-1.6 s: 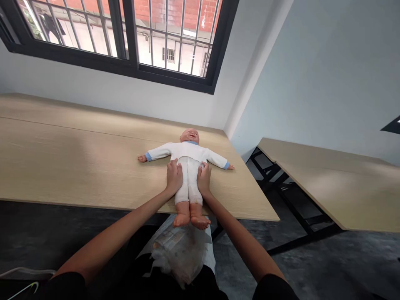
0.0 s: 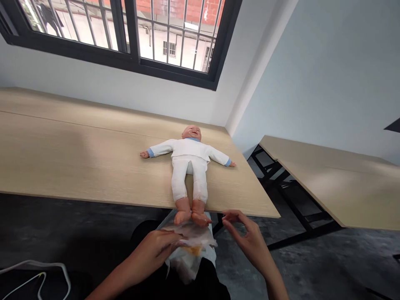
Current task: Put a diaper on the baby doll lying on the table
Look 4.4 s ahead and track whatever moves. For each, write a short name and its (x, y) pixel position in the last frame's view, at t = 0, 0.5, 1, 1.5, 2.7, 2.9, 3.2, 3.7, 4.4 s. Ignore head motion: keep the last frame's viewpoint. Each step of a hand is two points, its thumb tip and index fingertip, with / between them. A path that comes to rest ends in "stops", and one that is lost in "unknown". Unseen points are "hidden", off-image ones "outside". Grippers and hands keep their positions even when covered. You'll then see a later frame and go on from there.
white disposable diaper: (188, 248) (178, 248) (187, 254) (179, 246) (183, 259) (183, 259) (183, 259) (183, 259) (188, 261)
left hand: (182, 242)/(188, 251) (168, 206)/(179, 205) (182, 229)/(190, 222) (162, 205)/(160, 207) (185, 232)/(179, 241) (183, 229)/(174, 243) (184, 230)/(174, 245) (184, 227)/(177, 241) (191, 239)/(189, 248)
right hand: (224, 225)/(222, 216) (201, 231)/(198, 221) (208, 221)/(206, 226) (202, 235)/(203, 237) (205, 240)/(197, 240) (201, 242)/(195, 243) (203, 241)/(196, 242) (202, 238)/(196, 243) (205, 248)/(200, 256)

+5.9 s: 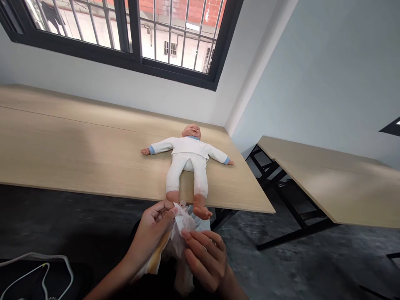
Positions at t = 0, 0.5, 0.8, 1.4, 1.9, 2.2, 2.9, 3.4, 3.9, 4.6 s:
white disposable diaper: (178, 243) (178, 240) (189, 253) (188, 250) (187, 250) (187, 248) (188, 248) (192, 246) (181, 242) (158, 228)
left hand: (181, 208)/(176, 217) (183, 213)/(179, 222) (190, 234)/(186, 245) (190, 238)/(184, 243) (189, 222)/(186, 228) (187, 216)/(186, 222) (186, 215)/(177, 225) (184, 219)/(181, 232) (173, 218)/(176, 218) (157, 192)/(146, 190)
right hand: (194, 255)/(186, 258) (183, 269)/(185, 257) (196, 227)/(191, 219) (216, 226)/(213, 230) (200, 239)/(208, 219) (202, 224)/(201, 233) (203, 218)/(200, 223) (207, 218)/(206, 227) (194, 265)/(184, 274) (177, 277)/(186, 281)

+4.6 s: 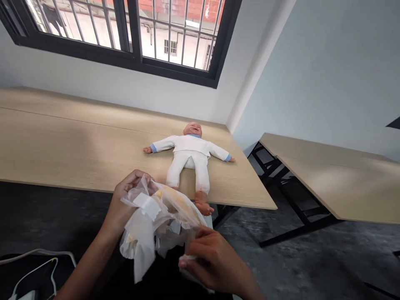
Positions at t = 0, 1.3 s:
white disposable diaper: (161, 222) (173, 237)
left hand: (159, 188)/(149, 185) (187, 210)/(184, 203)
right hand: (180, 269)/(189, 272) (186, 203)/(185, 204)

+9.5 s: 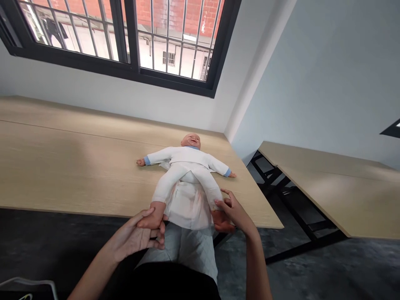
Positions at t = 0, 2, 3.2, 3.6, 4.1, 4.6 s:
white disposable diaper: (186, 203) (191, 181) (191, 184) stops
right hand: (217, 200)/(221, 190) (185, 162)/(191, 165) (199, 177)/(199, 170) (205, 172)/(207, 161) (213, 169)/(220, 163) (209, 179)/(209, 183)

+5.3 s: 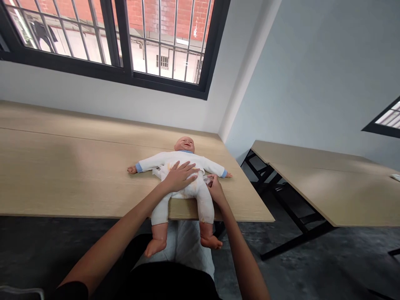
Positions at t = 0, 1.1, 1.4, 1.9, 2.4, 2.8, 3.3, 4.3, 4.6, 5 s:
left hand: (197, 177)/(200, 172) (196, 177)/(199, 172) (196, 177)/(199, 172) (197, 181)/(198, 168) (192, 180)/(193, 170) (181, 175)/(182, 166) (164, 174)/(166, 174) (157, 174)/(157, 174) stops
right hand: (204, 184)/(208, 178) (217, 175)/(223, 171) (221, 175)/(226, 172) (192, 169)/(198, 165) (197, 173)/(198, 167) (188, 180)/(183, 172) (186, 182)/(184, 173) (167, 168)/(163, 160) (167, 171)/(162, 167) (164, 169)/(165, 169)

